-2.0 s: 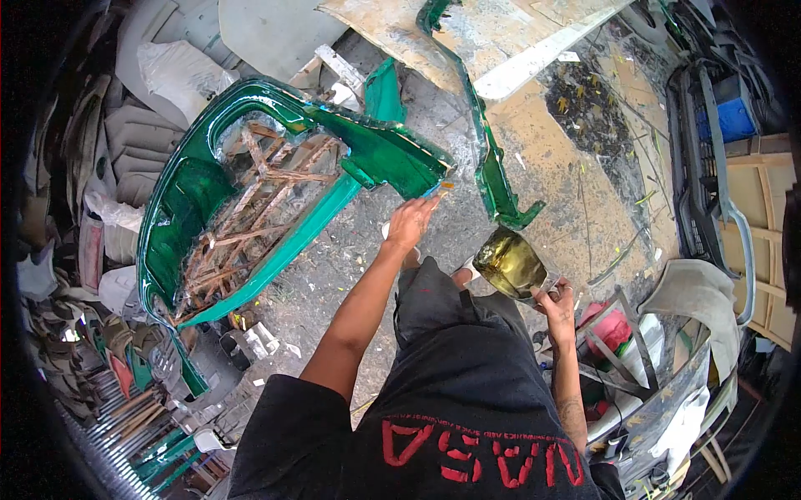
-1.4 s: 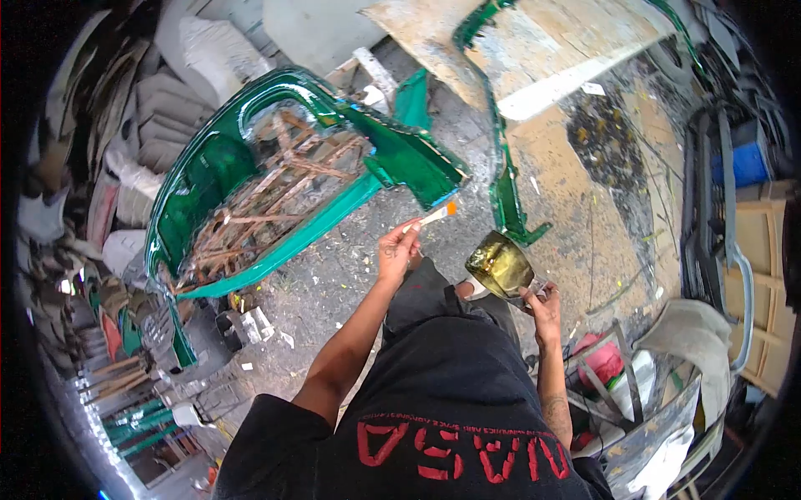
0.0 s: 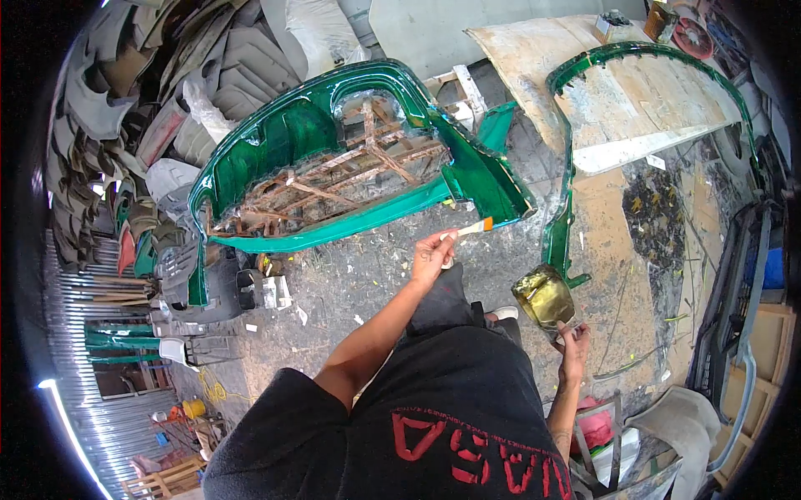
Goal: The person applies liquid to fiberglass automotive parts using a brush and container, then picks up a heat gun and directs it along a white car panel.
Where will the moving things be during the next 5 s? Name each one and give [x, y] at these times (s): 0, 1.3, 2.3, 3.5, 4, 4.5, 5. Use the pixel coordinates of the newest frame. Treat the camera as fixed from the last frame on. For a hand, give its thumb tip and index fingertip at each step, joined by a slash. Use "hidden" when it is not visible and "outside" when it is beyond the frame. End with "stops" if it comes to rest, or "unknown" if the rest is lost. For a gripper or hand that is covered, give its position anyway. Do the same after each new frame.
small paintbrush with orange bristles: [471, 230] [417, 156] [441, 186] [569, 258] [549, 266] [551, 252] [553, 239]
cut-open gold metal can: [544, 299] [506, 281] [525, 330] [645, 355] [664, 307] stops
left hand: [454, 235]/[459, 232] [406, 158]/[409, 156] [430, 178]/[432, 182] [557, 249]/[553, 253] [544, 260]/[540, 262] [554, 257]/[548, 259] [558, 244]/[553, 248]
right hand: [563, 324]/[577, 319] [507, 313]/[522, 322] [521, 364]/[532, 373] [650, 384]/[653, 387] [683, 327]/[686, 321] [690, 321]/[692, 315] [689, 320]/[690, 313]

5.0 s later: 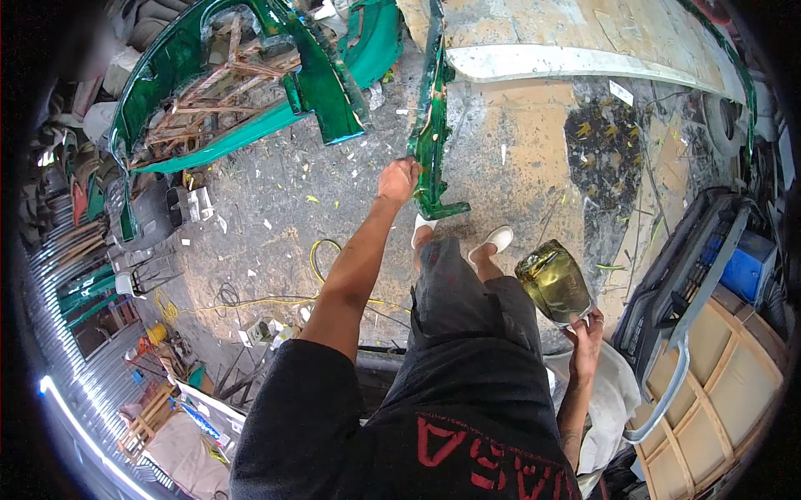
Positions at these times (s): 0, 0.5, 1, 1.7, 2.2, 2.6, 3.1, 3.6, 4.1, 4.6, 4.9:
small paintbrush with orange bristles: [412, 157] [407, 148] [424, 210] [650, 62] [737, 108] [772, 167] hidden hidden hidden [764, 127] [757, 108]
cut-open gold metal can: [554, 284] [561, 279] [604, 264] [695, 168] [726, 171] [766, 193] [779, 186] hidden hidden hidden [777, 159]
left hand: [416, 165]/[413, 169] [405, 152]/[403, 147] [414, 223]/[412, 220] [638, 50]/[638, 52] [737, 91]/[733, 93] [772, 158]/[770, 157] unknown
right hand: [576, 318]/[588, 305] [583, 314]/[596, 301] [622, 296]/[628, 287] [709, 197]/[704, 201] [733, 193]/[723, 200] [769, 210]/[763, 216] [781, 200]/[780, 209] unknown

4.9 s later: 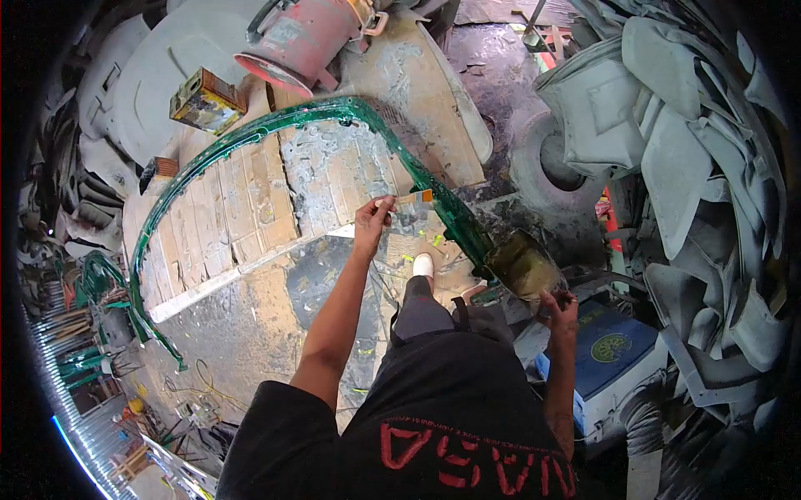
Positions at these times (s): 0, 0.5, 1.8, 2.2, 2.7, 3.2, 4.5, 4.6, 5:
small paintbrush with orange bristles: [409, 199] [413, 196] [381, 168] [441, 225] [461, 242] [437, 209] [475, 227] [474, 224] [556, 266]
cut-open gold metal can: [524, 266] [529, 279] [532, 285] [546, 289] [560, 279] [568, 272] [569, 282] [570, 282] [569, 273]
left hand: [390, 200]/[396, 201] [410, 216]/[411, 203] [375, 183]/[374, 175] [432, 233]/[435, 226] [459, 259]/[460, 250] [435, 220]/[430, 212] [467, 237]/[475, 225] [461, 236]/[469, 224] [553, 274]/[551, 265]
right hand: [547, 296]/[558, 290] [552, 304]/[561, 302] [552, 315]/[561, 312] [562, 318]/[572, 316] [577, 299]/[584, 298] [588, 289]/[594, 280] [580, 300]/[587, 294] [581, 296]/[588, 291] [581, 293]/[585, 277]

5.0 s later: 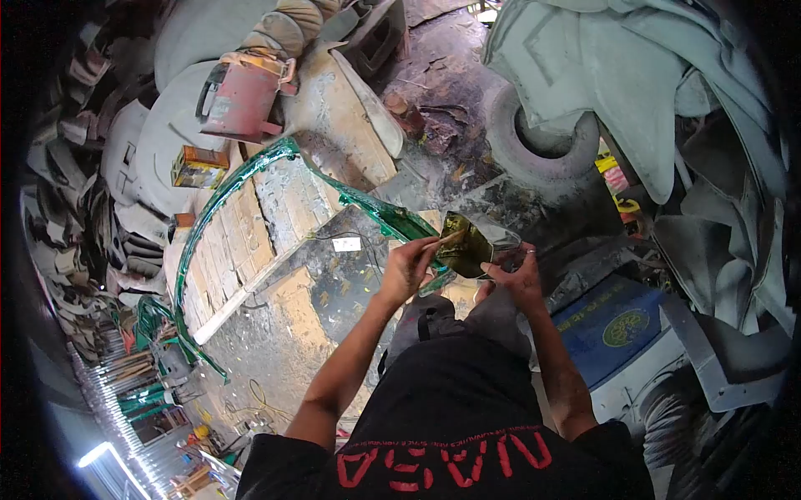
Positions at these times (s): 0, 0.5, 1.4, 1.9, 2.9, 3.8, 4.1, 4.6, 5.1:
small paintbrush with orange bristles: [439, 241] [443, 245] [408, 254] [394, 243] [416, 233] [444, 241] [442, 242] [429, 234] [386, 216]
cut-open gold metal can: [476, 246] [463, 240] [455, 240] [481, 238] [507, 241] [522, 255] [521, 255] [517, 253] [494, 242]
left hand: [435, 250]/[435, 241] [438, 244]/[438, 240] [394, 266]/[393, 259] [389, 258]/[388, 253] [415, 235]/[408, 241] [434, 248]/[433, 246] [431, 244]/[430, 243] [423, 237]/[421, 237] [380, 226]/[380, 227]
right hand: [486, 267]/[512, 247] [468, 269]/[497, 243] [471, 260]/[496, 239] [497, 259]/[520, 247] [526, 263]/[546, 254] [541, 277]/[559, 275] [539, 277]/[559, 275] [535, 273]/[551, 270] [518, 257]/[538, 243]

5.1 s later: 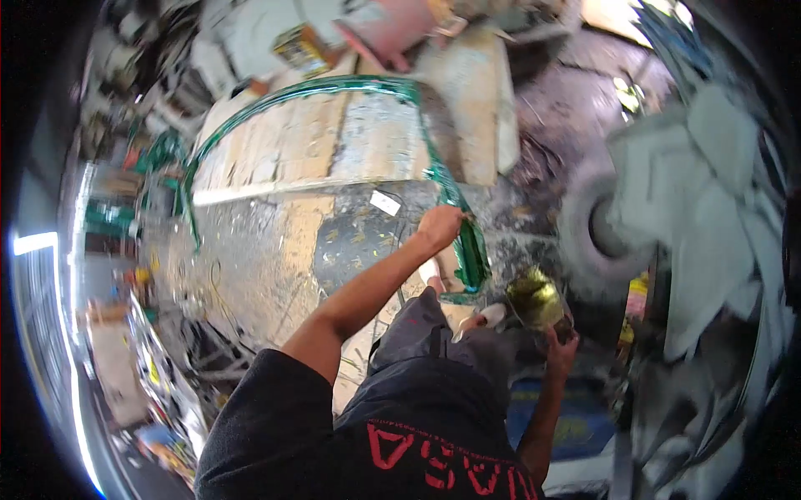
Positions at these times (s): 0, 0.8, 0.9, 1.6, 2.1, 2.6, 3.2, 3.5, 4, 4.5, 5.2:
small paintbrush with orange bristles: [466, 217] [269, 325] [261, 334] [235, 343] [208, 337] [176, 326] [144, 288] [141, 277] [142, 259] [144, 243] [164, 228]
cut-open gold metal can: [536, 301] [343, 248] [312, 250] [225, 238] [179, 254] [165, 272] [150, 268] [145, 265] [143, 250] [163, 227] [180, 229]
left hand: [455, 223]/[453, 223] [275, 333]/[279, 332] [267, 340]/[270, 340] [238, 347]/[240, 344] [210, 336]/[213, 336] [176, 331]/[180, 329] [143, 294]/[146, 293] [141, 284]/[142, 282] [141, 263]/[142, 263] [143, 244]/[145, 244] [165, 228]/[166, 228]
right hand: [548, 327]/[566, 324] [352, 255]/[364, 258] [313, 259]/[327, 259] [222, 229]/[227, 231] [173, 247]/[179, 241] [158, 266]/[164, 261] [143, 263]/[148, 257] [139, 262]/[144, 256] [138, 249]/[142, 244] [157, 224]/[163, 219] [176, 224]/[180, 222]

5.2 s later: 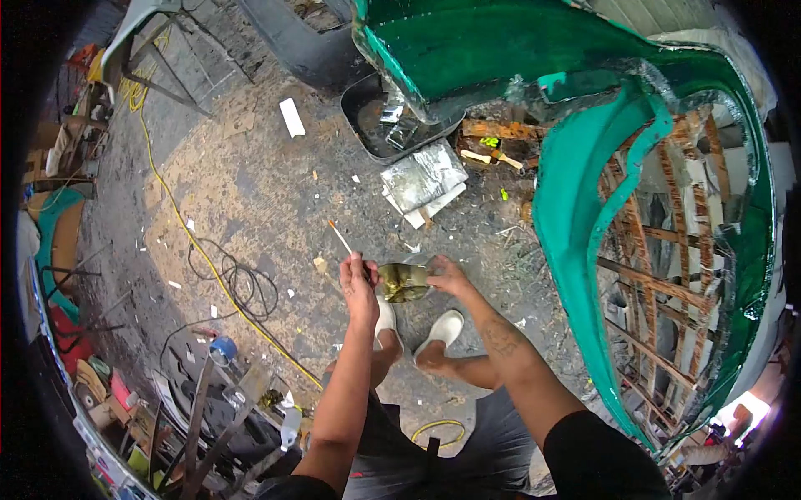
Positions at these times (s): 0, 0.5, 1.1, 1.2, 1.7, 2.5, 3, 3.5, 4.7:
small paintbrush with orange bristles: [342, 239] [339, 165] [468, 205] [467, 203] [470, 197] [429, 197] [418, 200] [414, 201] hidden
cut-open gold metal can: [404, 282] [374, 236] [381, 239] stops
flat brown scraper stick: [424, 216] [424, 216] [424, 216] [424, 216] [421, 214] [403, 198] [397, 191] [414, 207] [420, 201]
left hand: [355, 254]/[363, 258] [350, 181]/[357, 183] [461, 223]/[463, 227] [460, 222]/[462, 228] [425, 216]/[423, 216] [396, 207]/[389, 207] [395, 201]/[388, 205] [413, 212]/[407, 210] [419, 211]/[420, 200]
right hand: [423, 281]/[430, 266] [379, 239]/[390, 228] [469, 220]/[459, 220] [469, 220]/[459, 217] [476, 215]/[469, 208] [440, 206]/[433, 209] [423, 206]/[417, 209] [417, 208]/[412, 219] [421, 214]/[420, 222]

